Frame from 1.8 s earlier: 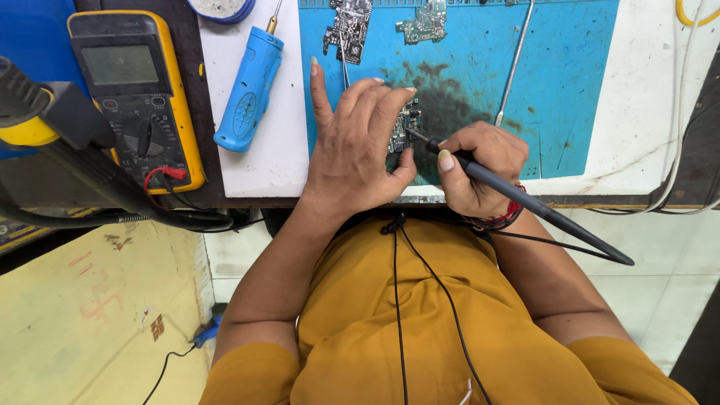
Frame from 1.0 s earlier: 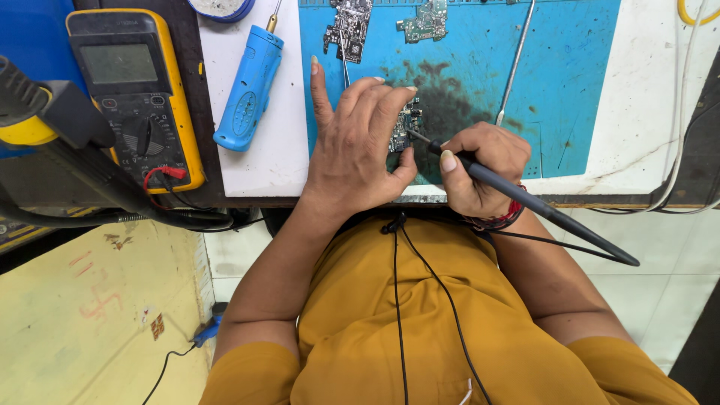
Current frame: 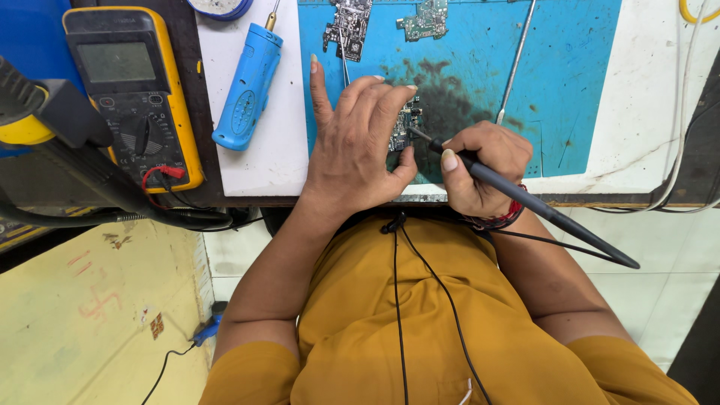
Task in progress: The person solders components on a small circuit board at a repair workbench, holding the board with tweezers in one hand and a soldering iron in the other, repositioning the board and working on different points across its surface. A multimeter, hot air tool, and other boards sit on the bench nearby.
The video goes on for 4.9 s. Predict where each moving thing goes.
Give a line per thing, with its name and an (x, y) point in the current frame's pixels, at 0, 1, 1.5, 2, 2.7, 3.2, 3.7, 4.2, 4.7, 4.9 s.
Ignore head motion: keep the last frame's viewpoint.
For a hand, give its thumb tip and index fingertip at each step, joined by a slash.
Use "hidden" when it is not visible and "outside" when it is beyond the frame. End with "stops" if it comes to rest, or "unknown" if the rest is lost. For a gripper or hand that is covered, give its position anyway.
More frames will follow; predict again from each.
black and grey soldering iron: (497, 182) (494, 179) (493, 178) (491, 174) (507, 163) (511, 160) (506, 155) (511, 171) (500, 168) (501, 169)
left hand: (411, 149)/(408, 88) (411, 150)/(408, 88) (412, 151)/(408, 87) (412, 151)/(408, 87) (430, 151)/(392, 82) (415, 141)/(400, 87) (409, 149)/(406, 113) (401, 147)/(397, 123) stops
right hand: (446, 149)/(455, 149) (444, 144)/(451, 143) (443, 142)/(452, 142) (444, 139)/(451, 139) (469, 129)/(475, 119) (475, 128)/(478, 108) (461, 128)/(477, 108) (458, 137)/(465, 138) (447, 138)/(455, 140) (447, 139)/(455, 141)

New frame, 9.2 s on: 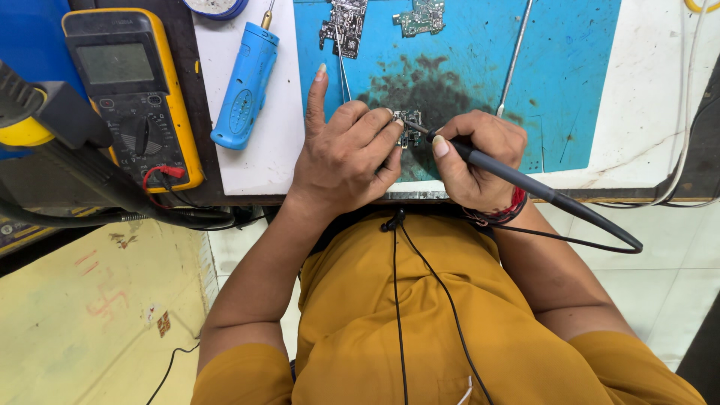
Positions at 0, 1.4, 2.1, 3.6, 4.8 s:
black and grey soldering iron: (492, 165) (506, 172) (507, 163) (503, 162) (498, 166)
small dark green circuit board: (399, 128) (401, 127) (386, 106) (394, 104) (395, 105)
left hand: (397, 146)/(395, 125) (391, 144)/(397, 125) (396, 137)/(398, 107) (399, 132)/(389, 94) (400, 133)/(388, 97)
right hand: (440, 134)/(448, 137) (448, 127)/(457, 121) (452, 129)/(458, 128) (444, 125)/(451, 125) (440, 129)/(447, 128)

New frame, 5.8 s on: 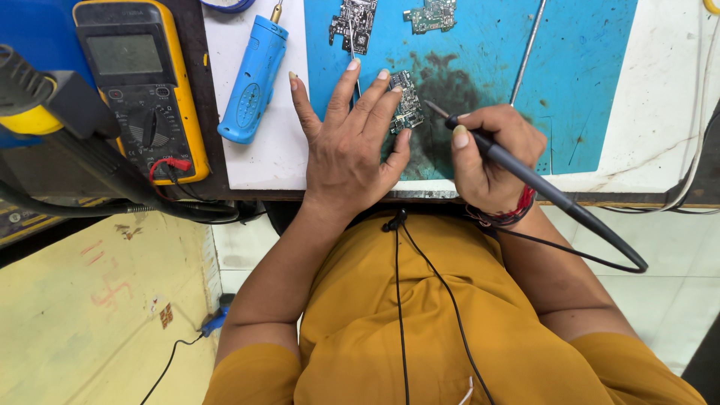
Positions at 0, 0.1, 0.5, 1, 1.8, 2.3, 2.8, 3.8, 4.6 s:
black and grey soldering iron: (512, 164) (516, 161) (506, 157) (531, 163) (527, 162) (524, 161) (522, 161) (514, 154) (506, 153)
metal tweezers: (356, 75) (356, 75) (356, 75) (337, 93) hidden hidden hidden (355, 87) (359, 88)
left hand: (405, 130)/(395, 93) (406, 131)/(395, 90) (382, 119)/(367, 86) (336, 108)/(328, 102) unknown
right hand: (462, 126)/(468, 122) (466, 120)/(472, 116) (464, 111)/(470, 110) (484, 117)/(487, 109) (482, 122)/(487, 110) (477, 124)/(484, 111) (476, 121)/(484, 109) (465, 117)/(469, 115) (452, 117)/(462, 112)

